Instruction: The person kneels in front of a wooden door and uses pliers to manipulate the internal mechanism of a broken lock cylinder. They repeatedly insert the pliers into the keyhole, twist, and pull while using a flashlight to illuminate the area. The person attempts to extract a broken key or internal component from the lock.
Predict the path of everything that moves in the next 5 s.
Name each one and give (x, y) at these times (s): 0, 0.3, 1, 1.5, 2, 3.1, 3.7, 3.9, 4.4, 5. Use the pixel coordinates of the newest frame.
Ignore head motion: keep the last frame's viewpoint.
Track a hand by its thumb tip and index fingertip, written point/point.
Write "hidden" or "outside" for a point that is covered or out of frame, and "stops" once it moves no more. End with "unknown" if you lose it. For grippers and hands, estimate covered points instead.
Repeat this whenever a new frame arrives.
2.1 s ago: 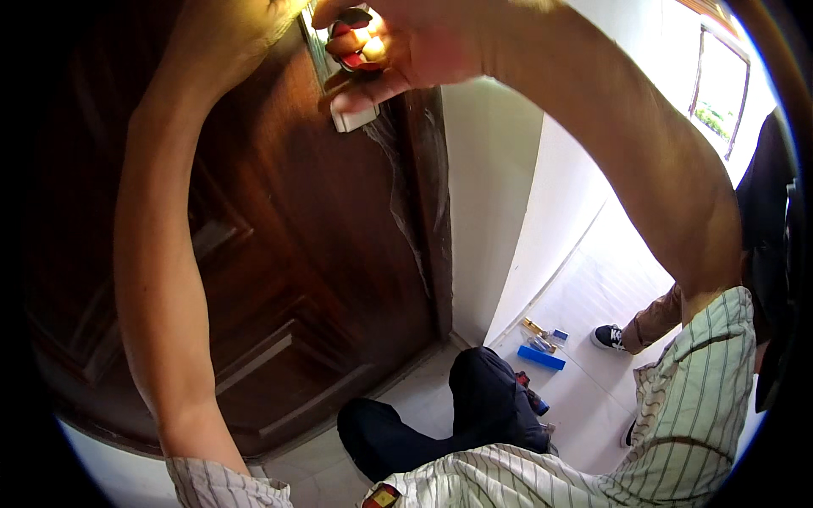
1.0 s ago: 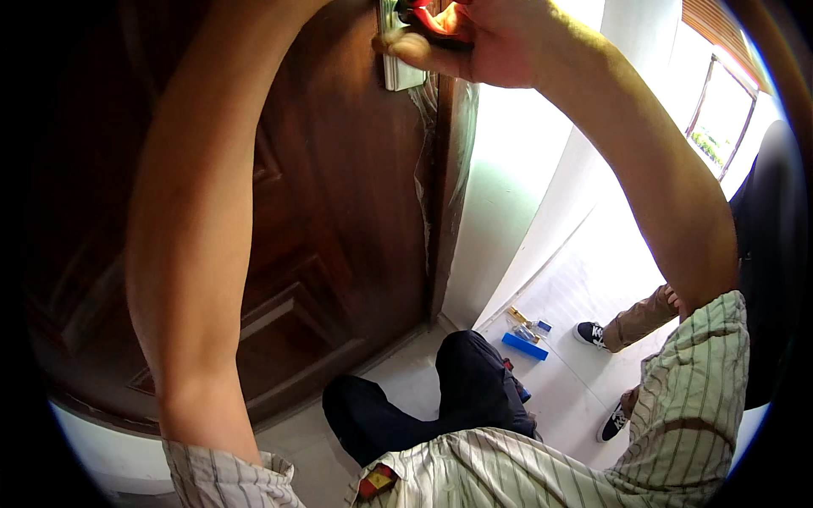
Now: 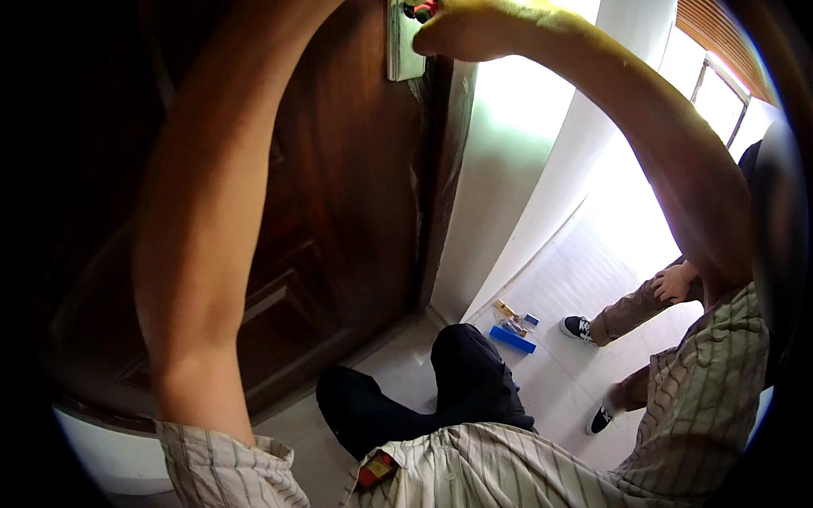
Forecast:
red and black needle-nose pliers: (423, 11) (465, 22) (489, 139) (490, 157) (485, 159) (453, 71) (477, 55) (490, 43) (462, 39) (475, 24)
black phone used as flashlight: hidden hidden hidden outside outside (358, 5) outside outside outside outside
right hand: (416, 63)/(432, 46) (442, 35)/(469, 42) (465, 148)/(460, 139) (460, 157)/(460, 141) (454, 158)/(457, 143) (448, 80)/(432, 83) (468, 76)/(466, 82) (475, 55)/(476, 77) (475, 34)/(456, 59) outside/(492, 13)

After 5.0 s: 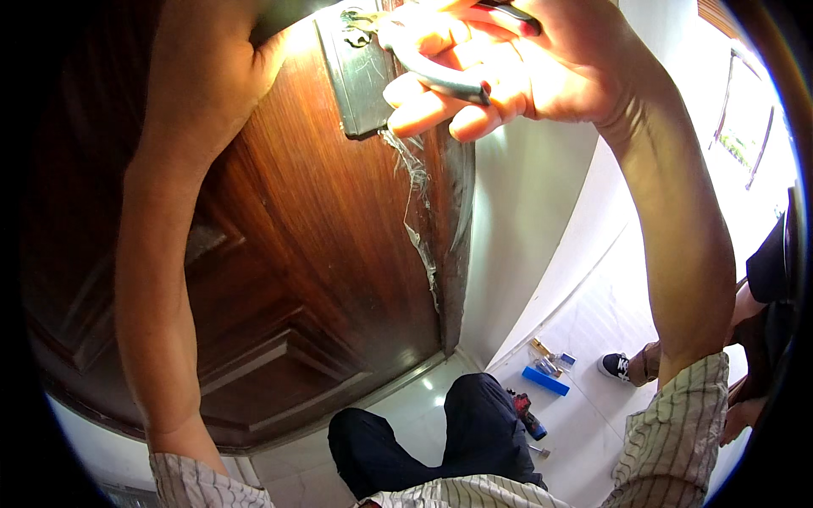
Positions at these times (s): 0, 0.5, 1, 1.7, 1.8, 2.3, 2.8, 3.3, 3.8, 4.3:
red and black needle-nose pliers: (426, 38) (418, 15) (424, 18) (414, 36) (408, 39) (408, 38) (413, 26) (397, 48) (442, 23) (433, 7)
black phone used as flashlight: (292, 11) outside outside outside outside outside outside outside outside outside
left hand: (284, 8)/outside (288, 0)/outside outside (272, 8)/outside (274, 6)/outside (288, 2)/outside (280, 9)/outside outside outside outside
right hand: outside/(455, 8) outside outside/(403, 18) (396, 5)/(397, 40) (396, 7)/(397, 41) (391, 36)/(398, 63) (389, 32)/(400, 62) (388, 10)/(400, 45) (428, 30)/(440, 63) (456, 61)/(495, 72)

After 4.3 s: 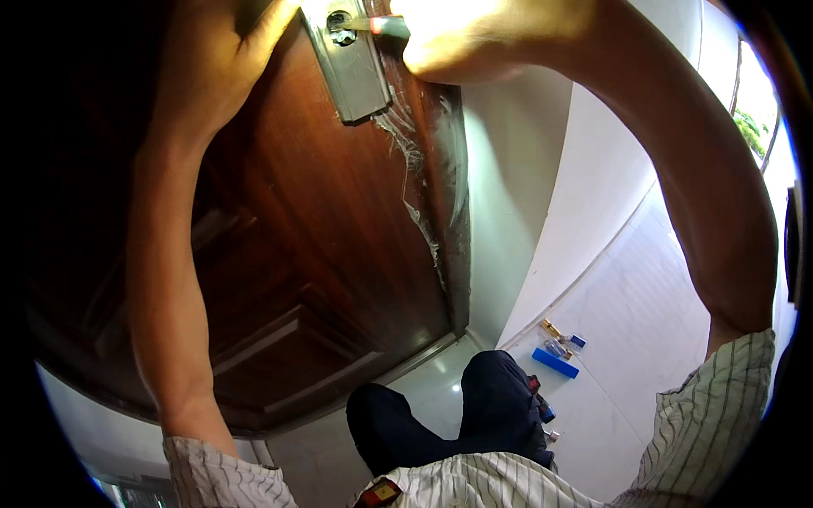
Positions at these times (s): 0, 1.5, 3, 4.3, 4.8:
red and black needle-nose pliers: (387, 25) (405, 54) (405, 71) (400, 88) (418, 86)
right hand: (409, 68)/(450, 69) (396, 49)/(391, 86) (418, 62)/(394, 95) (392, 122)/(408, 109) (411, 116)/(427, 100)

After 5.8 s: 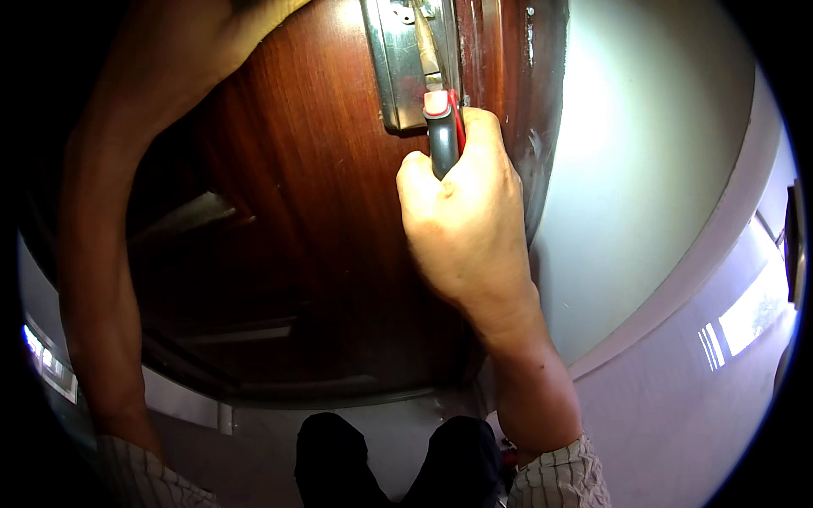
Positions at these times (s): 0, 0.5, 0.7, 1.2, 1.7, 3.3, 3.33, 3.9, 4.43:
red and black needle-nose pliers: (440, 105) (484, 122) (494, 62) (480, 44) (435, 21) (374, 85) (373, 88) (380, 77) (399, 91)
right hand: (427, 153)/(443, 126) (460, 166)/(473, 181) (501, 91)/(490, 113) (457, 20)/(474, 51) (401, 24)/(392, 8) (329, 43)/(347, 61) (333, 42)/(350, 61) (348, 32)/(366, 55) (388, 111)/(430, 105)

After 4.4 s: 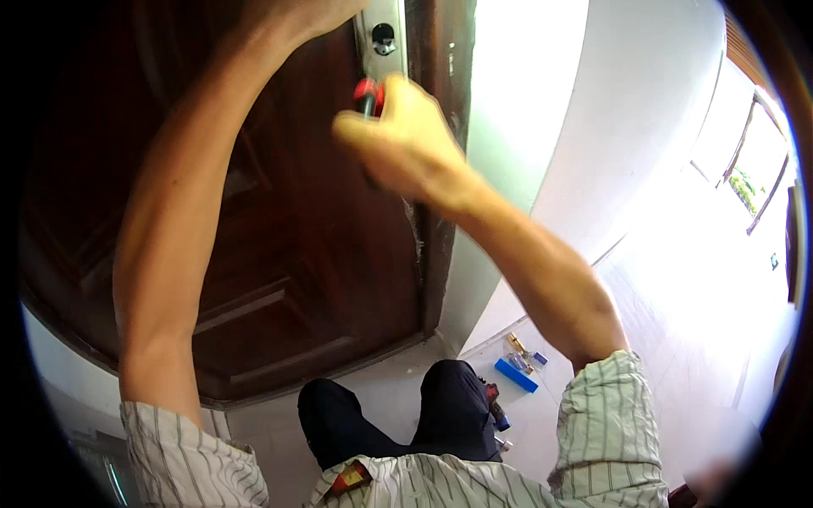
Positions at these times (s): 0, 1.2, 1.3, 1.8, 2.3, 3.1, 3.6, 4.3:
red and black needle-nose pliers: (368, 97) (443, 114) (424, 117) (429, 79) (387, 60) (394, 56) (397, 54) (408, 56)
left hand: outside (310, 19)/outside (312, 22)/outside (329, 6)/outside outside outside outside outside
right hand: (366, 114)/(388, 104) (441, 164)/(422, 162) (434, 164)/(421, 166) (432, 57)/(432, 90) (393, 46)/(402, 72) (386, 38)/(395, 38) (370, 40)/(385, 41) (353, 46)/(376, 35)

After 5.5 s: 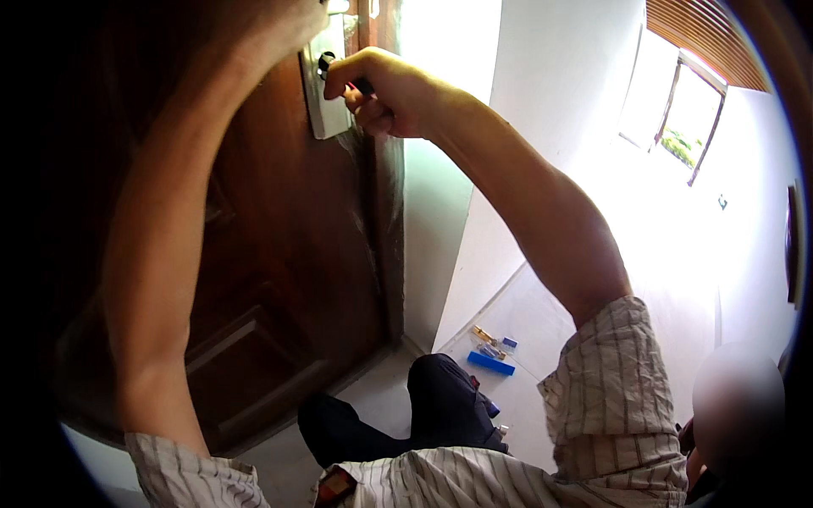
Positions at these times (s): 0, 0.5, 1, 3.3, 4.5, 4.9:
red and black needle-nose pliers: (358, 85) (356, 83) (359, 63) hidden hidden (335, 76)
left hand: outside/(287, 6) outside/(290, 7) (337, 5)/outside unknown
right hand: (321, 84)/(347, 87) (323, 84)/(347, 91) (337, 65)/(359, 71) unknown

